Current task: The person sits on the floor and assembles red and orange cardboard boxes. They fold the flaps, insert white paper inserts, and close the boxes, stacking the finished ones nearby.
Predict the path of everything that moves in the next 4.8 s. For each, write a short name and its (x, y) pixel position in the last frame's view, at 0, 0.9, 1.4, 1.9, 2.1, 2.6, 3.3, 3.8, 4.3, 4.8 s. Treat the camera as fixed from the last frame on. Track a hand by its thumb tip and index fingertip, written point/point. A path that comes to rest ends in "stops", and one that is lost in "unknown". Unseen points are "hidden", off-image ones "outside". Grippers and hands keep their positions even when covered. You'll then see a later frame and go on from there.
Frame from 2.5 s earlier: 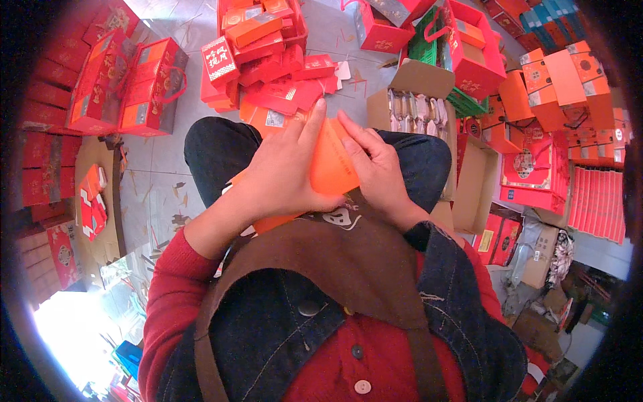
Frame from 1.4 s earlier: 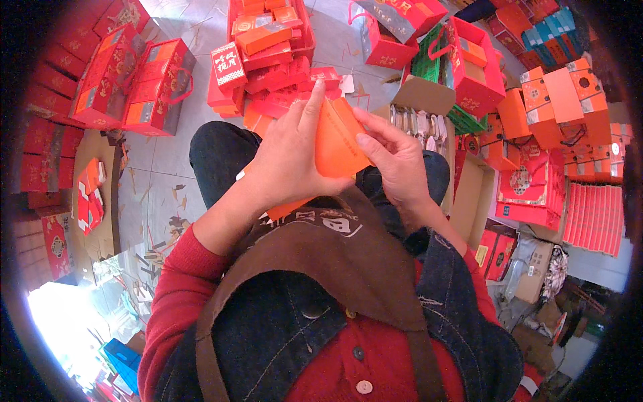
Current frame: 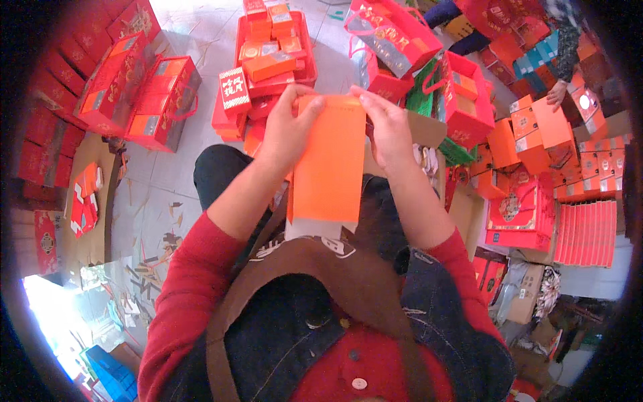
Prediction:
orange cardboard box: (328, 163) (338, 193) (333, 194) (335, 194) (335, 195) (334, 201) (340, 201) (340, 205) stops
left hand: (320, 102)/(318, 98) (343, 149)/(333, 138) (338, 151)/(329, 139) (338, 152)/(323, 138) (339, 155)/(326, 141) (340, 161)/(329, 147) (342, 162)/(336, 141) (338, 169)/(333, 154) (335, 170)/(334, 153) (328, 174)/(334, 164)
right hand: (363, 101)/(351, 95) (350, 142)/(343, 136) (374, 136)/(363, 131) (361, 146)/(362, 138) (364, 145)/(364, 139) (364, 154)/(366, 153) (358, 151)/(357, 144) (357, 165)/(360, 156) (358, 170)/(351, 154) (352, 174)/(351, 163)

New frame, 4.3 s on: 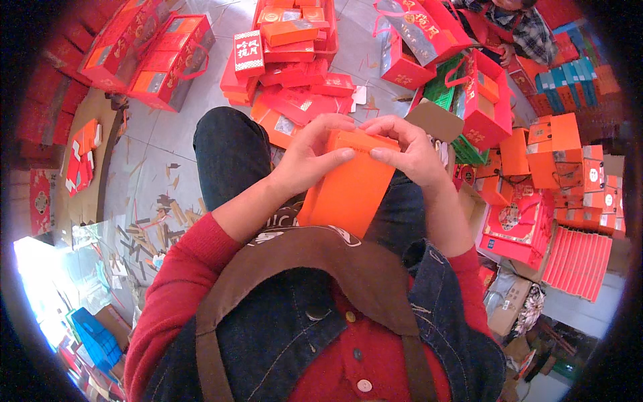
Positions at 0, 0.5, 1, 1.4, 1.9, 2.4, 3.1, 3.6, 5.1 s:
orange cardboard box: (348, 187) (347, 191) (343, 190) (343, 190) (343, 186) (344, 189) (333, 153) (287, 140) (325, 113)
white wrapped snack packet: hidden hidden hidden hidden hidden hidden hidden (416, 194) (371, 184)
left hand: (349, 150)/(351, 131) (341, 153)/(349, 143) (331, 148)/(343, 137) (328, 145)/(338, 134) (336, 140)/(341, 139) (342, 141)/(346, 141) (338, 91)/(334, 93) (289, 83)/(292, 88) (284, 74)/(286, 75)
right hand: (374, 153)/(368, 135) (366, 157)/(367, 145) (360, 160)/(362, 148) (362, 160)/(367, 150) (365, 159)/(373, 141) (365, 155)/(366, 141) (339, 145)/(350, 129) (416, 192)/(422, 192) (381, 183)/(383, 181)

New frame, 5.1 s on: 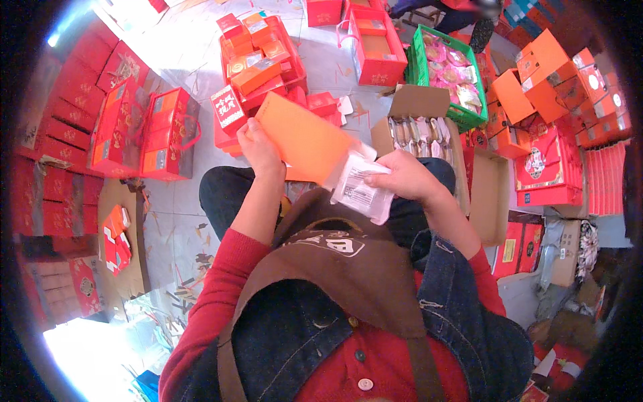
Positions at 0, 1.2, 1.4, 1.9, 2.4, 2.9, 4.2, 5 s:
orange cardboard box: (301, 139) (347, 106) (358, 145) (388, 206) (386, 205) (393, 204) (390, 210) (397, 209)
left hand: (252, 120)/(256, 120) (310, 147)/(316, 134) (300, 165)/(299, 128) (372, 172)/(376, 145) (373, 158)/(387, 158) (384, 159)/(380, 147) (389, 175)/(384, 153) (388, 176)/(388, 156)
right hand: (370, 182)/(375, 179) (350, 130)/(364, 110) (380, 151)/(397, 111) (410, 183)/(421, 156) (408, 173)/(401, 160) (426, 145)/(414, 141) (401, 171)/(402, 165) (406, 161)/(404, 161)

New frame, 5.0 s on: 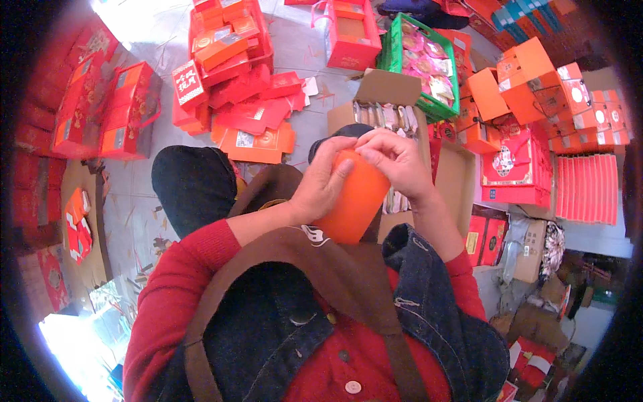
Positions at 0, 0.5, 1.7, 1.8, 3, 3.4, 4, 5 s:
orange cardboard box: (356, 199) (350, 198) (315, 111) (310, 115) (265, 104) (273, 72) (283, 62) (211, 34)
left hand: (347, 163)/(349, 141) (341, 159)/(343, 147) (291, 140)/(282, 117) (288, 145)/(279, 122) (227, 90)/(227, 90) (237, 60)/(253, 63) (236, 43)/(242, 39) (196, 27)/(191, 28)
right hand: (368, 148)/(366, 148) (382, 165)/(381, 165) (310, 145)/(312, 119) (313, 136)/(320, 107) (297, 57)/(281, 63) (313, 27)/(304, 25) (321, 42)/(306, 39) (317, 53)/(310, 54)

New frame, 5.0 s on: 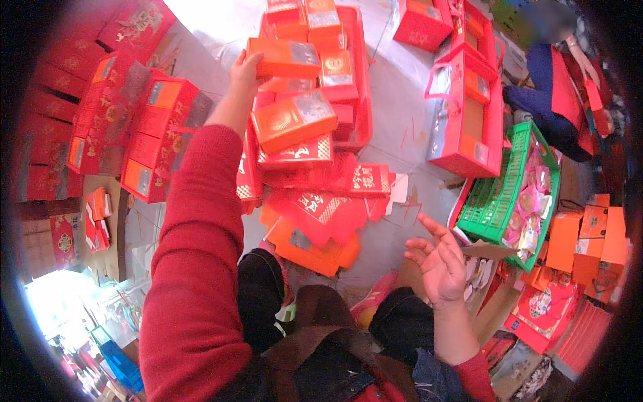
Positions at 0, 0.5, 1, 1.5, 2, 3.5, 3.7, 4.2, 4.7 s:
orange cardboard box: (284, 57) hidden hidden hidden hidden (282, 77) stops
red cardboard box with white flaps: (320, 211) (320, 211) (320, 211) (324, 212) (321, 209) (348, 323) outside outside outside
left hand: (260, 52)/(254, 48) (344, 214)/(353, 202) (301, 212)/(320, 200) (299, 215)/(319, 201) (342, 234)/(339, 199) (341, 268)/(336, 258) outside/(312, 389) outside outside/(384, 364)
right hand: (441, 244)/(429, 220) (440, 253)/(424, 232) (435, 267)/(423, 247) (424, 271)/(412, 251) (419, 270)/(413, 253) (378, 289)/(387, 257) (446, 364)/(460, 340) outside outside

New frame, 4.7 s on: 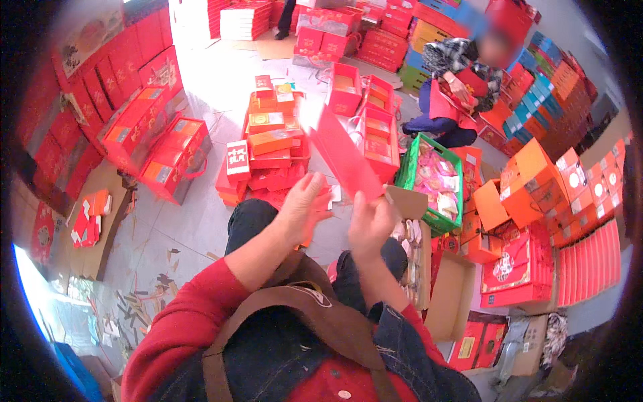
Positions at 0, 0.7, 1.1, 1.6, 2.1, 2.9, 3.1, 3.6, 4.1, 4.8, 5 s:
red cardboard box with white flaps: (344, 156) (350, 180) (351, 186) (350, 212) (349, 226) (315, 250) (315, 246) (317, 254) (339, 265) (345, 275) (347, 272)
left hand: (317, 175)/(321, 175) (348, 196)/(338, 178) (323, 192)/(321, 185) (341, 248)/(328, 191) (337, 237)/(334, 204) (313, 236)/(315, 204) (311, 213)/(317, 202) (317, 216)/(315, 218) (347, 225)/(343, 230) (358, 236)/(356, 233) (360, 233)/(354, 224)
right hand: (358, 196)/(361, 202) (339, 225)/(340, 210) (332, 251)/(323, 251) (343, 228)/(357, 211) (358, 219)/(372, 203) (335, 231)/(337, 215) (338, 215)/(331, 211) (343, 220)/(339, 225) (371, 238)/(363, 242) (412, 213)/(386, 224) (390, 218)/(371, 221)

